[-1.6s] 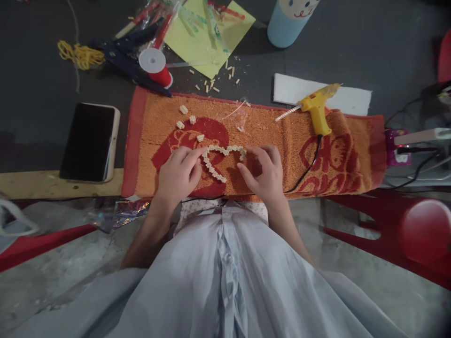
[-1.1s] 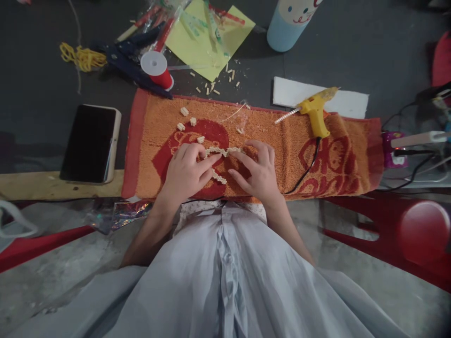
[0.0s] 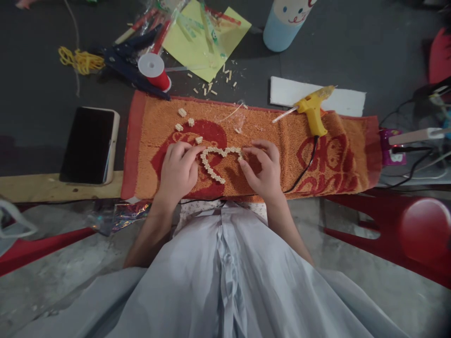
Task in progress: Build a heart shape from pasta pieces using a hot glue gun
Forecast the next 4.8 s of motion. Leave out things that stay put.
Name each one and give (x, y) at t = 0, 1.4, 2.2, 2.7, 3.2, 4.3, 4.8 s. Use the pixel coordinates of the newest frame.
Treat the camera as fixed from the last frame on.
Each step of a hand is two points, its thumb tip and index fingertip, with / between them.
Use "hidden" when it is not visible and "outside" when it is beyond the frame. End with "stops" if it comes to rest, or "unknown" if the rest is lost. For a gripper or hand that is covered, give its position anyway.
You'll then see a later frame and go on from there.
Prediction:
left hand: (191, 159)/(205, 148) (191, 160)/(204, 151) (191, 161)/(204, 151) (191, 161)/(203, 151) (190, 161)/(204, 151) (189, 161)/(203, 159) (190, 161)/(203, 158)

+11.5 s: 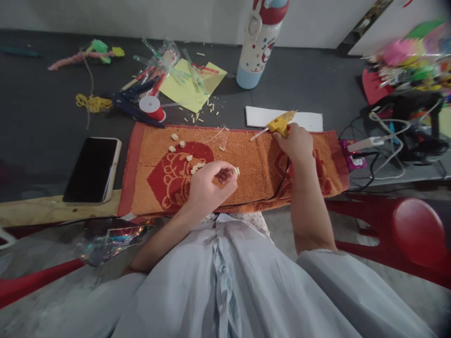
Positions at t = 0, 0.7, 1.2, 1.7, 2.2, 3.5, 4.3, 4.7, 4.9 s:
yellow hot glue gun: (280, 124) (324, 122) (289, 162) (289, 164) (294, 166) (293, 170) (294, 171) (303, 143) (285, 129)
small ridged pasta piece: (237, 171) (240, 159) (237, 152) (239, 153) (240, 154) (240, 155) (239, 155) (234, 155) (234, 155)
left hand: (232, 176)/(235, 172) (236, 163)/(238, 160) (233, 157)/(235, 151) (234, 159)/(237, 152) (234, 159)/(237, 152) (234, 160)/(237, 153) (233, 160)/(235, 154) (231, 159)/(231, 154) (231, 160)/(231, 156)
right hand: (276, 134)/(286, 129) (320, 133)/(301, 134) (289, 173)/(278, 187) (286, 177)/(276, 194) (290, 181)/(279, 196) (290, 184)/(278, 200) (294, 186)/(276, 193) (289, 155)/(289, 155) (279, 139)/(288, 133)

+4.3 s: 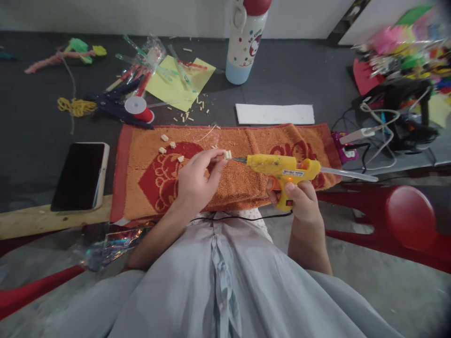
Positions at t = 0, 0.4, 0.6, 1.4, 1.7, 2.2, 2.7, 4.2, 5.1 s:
yellow hot glue gun: (284, 169) (294, 139) (277, 125) (267, 127) stops
small ridged pasta piece: (228, 155) (224, 155) (224, 155) (223, 172) (223, 177) (223, 174) stops
left hand: (223, 160)/(225, 154) (221, 159)/(221, 154) (221, 160)/(221, 156) (225, 176)/(221, 174) (226, 181)/(221, 180) (215, 162)/(215, 165) (220, 161)/(219, 163) stops
right hand: (284, 184)/(268, 191) (280, 152)/(281, 151) (271, 135)/(280, 129) (222, 177)/(223, 175) (224, 180)/(223, 180) (222, 177)/(226, 179) (220, 173)/(223, 177) (222, 173)/(223, 177) (221, 172)/(222, 172)

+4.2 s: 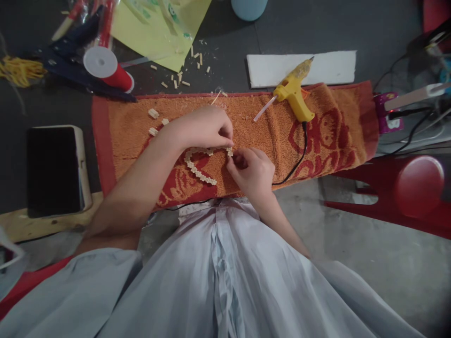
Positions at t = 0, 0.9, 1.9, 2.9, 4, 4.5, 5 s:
left hand: (230, 144)/(227, 147) (229, 144)/(227, 147) (229, 144)/(226, 147) (195, 122)/(195, 130) (177, 172)/(179, 155) (223, 149)/(227, 148) (225, 150)/(228, 149)
right hand: (231, 157)/(233, 161) (230, 156)/(231, 156) (231, 157)/(231, 157) (246, 154)/(228, 143) (238, 166)/(234, 160) (231, 158)/(231, 155) (233, 155)/(230, 156)

